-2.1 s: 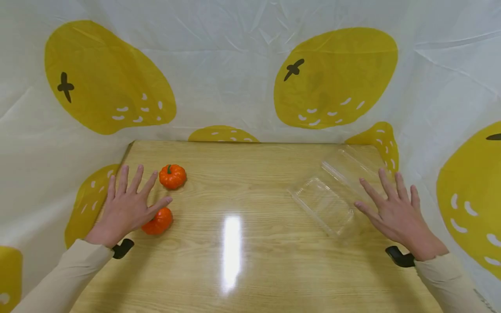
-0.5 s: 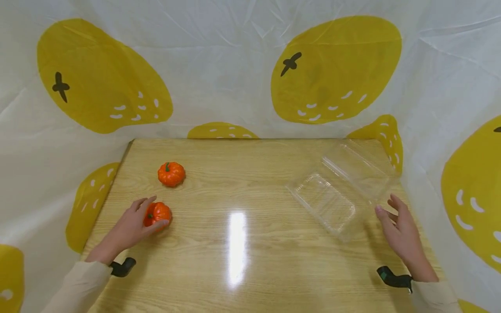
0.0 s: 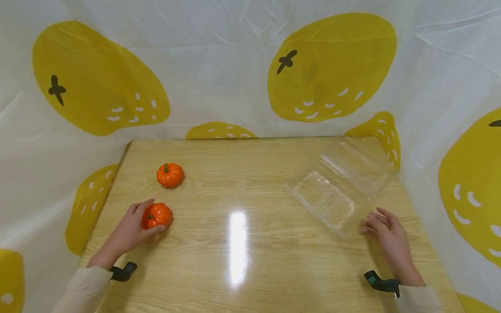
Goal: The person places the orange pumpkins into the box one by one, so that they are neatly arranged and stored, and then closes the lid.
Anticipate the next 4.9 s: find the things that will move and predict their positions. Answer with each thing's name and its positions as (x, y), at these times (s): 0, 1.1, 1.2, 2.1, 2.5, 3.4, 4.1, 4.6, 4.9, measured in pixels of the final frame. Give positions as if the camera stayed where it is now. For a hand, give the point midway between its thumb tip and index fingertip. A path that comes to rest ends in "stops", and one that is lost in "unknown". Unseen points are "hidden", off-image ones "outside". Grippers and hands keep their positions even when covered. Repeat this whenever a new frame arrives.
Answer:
small orange pumpkin: (158, 217) (163, 212) (163, 212) (167, 209) (171, 207) (176, 199) (182, 197) (200, 194) (205, 195)
clear plastic clamshell box: (340, 186) (339, 185) (339, 185) (334, 188) (329, 188) (316, 195) (302, 197) (295, 198) (290, 198)
left hand: (163, 215) (164, 213) (164, 213) (169, 209) (173, 207) (179, 200) (186, 198) (202, 195) (208, 196)
right hand: (379, 213) (372, 215) (372, 216) (369, 217) (367, 217) (357, 217) (348, 216) (341, 214) (336, 214)

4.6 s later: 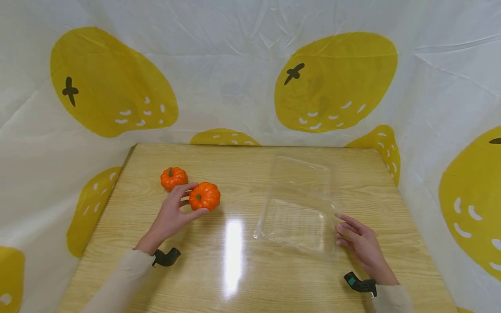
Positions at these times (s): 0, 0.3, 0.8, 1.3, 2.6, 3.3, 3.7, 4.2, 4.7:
small orange pumpkin: (205, 197) (210, 198) (217, 198) (226, 202) (240, 210) (250, 213) (256, 218) (259, 223) (262, 224)
clear plastic clamshell box: (297, 204) (292, 205) (288, 204) (282, 203) (268, 204) (261, 203) (258, 204) stops
left hand: (207, 198) (212, 199) (220, 199) (229, 203) (244, 211) (255, 214) (262, 219) (265, 224) (269, 225)
right hand: (342, 221) (337, 221) (331, 220) (325, 219) (310, 216) (302, 215) (300, 214) stops

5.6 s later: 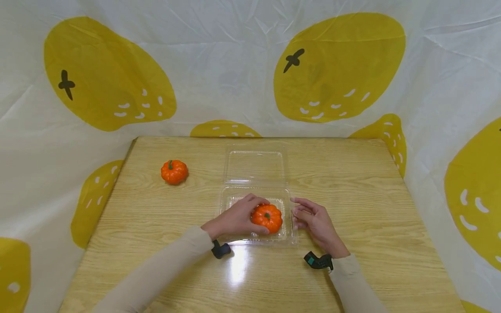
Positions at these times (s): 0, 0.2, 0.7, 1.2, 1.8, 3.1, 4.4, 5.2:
left hand: (275, 220) (276, 221) (278, 218) (276, 218) (269, 210) (235, 182) (201, 171) (183, 166)

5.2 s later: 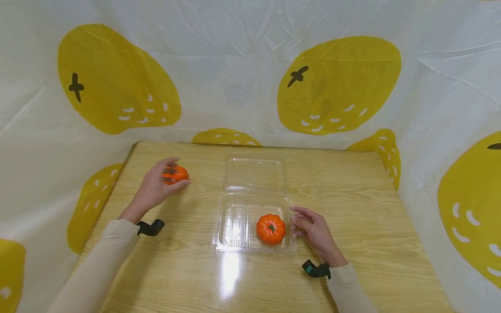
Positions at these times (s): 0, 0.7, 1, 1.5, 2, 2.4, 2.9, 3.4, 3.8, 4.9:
left hand: (187, 171) (175, 171) (171, 174) (169, 177) stops

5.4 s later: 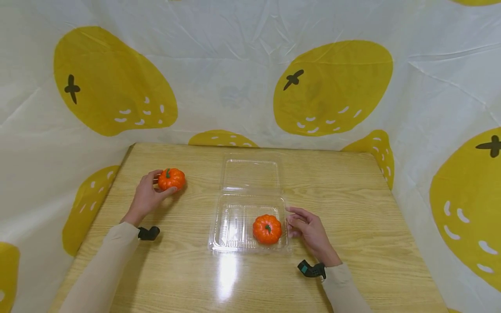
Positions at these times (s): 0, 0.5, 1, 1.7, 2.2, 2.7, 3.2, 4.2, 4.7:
small orange pumpkin: (171, 180) (174, 180) (177, 179) (182, 179) (185, 179) (187, 179) (190, 179) (195, 179) (198, 180)
left hand: (172, 180) (175, 180) (178, 179) (182, 179) (185, 179) (188, 179) (192, 179) (196, 180) (200, 181)

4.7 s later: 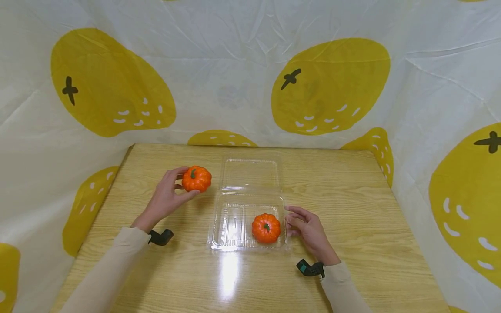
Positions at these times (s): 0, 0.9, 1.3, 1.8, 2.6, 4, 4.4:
small orange pumpkin: (196, 179) (205, 182) (205, 183) (208, 185) (213, 187) (225, 193) (228, 196)
left hand: (198, 181) (206, 183) (207, 185) (209, 186) (214, 188) (227, 195) (230, 198)

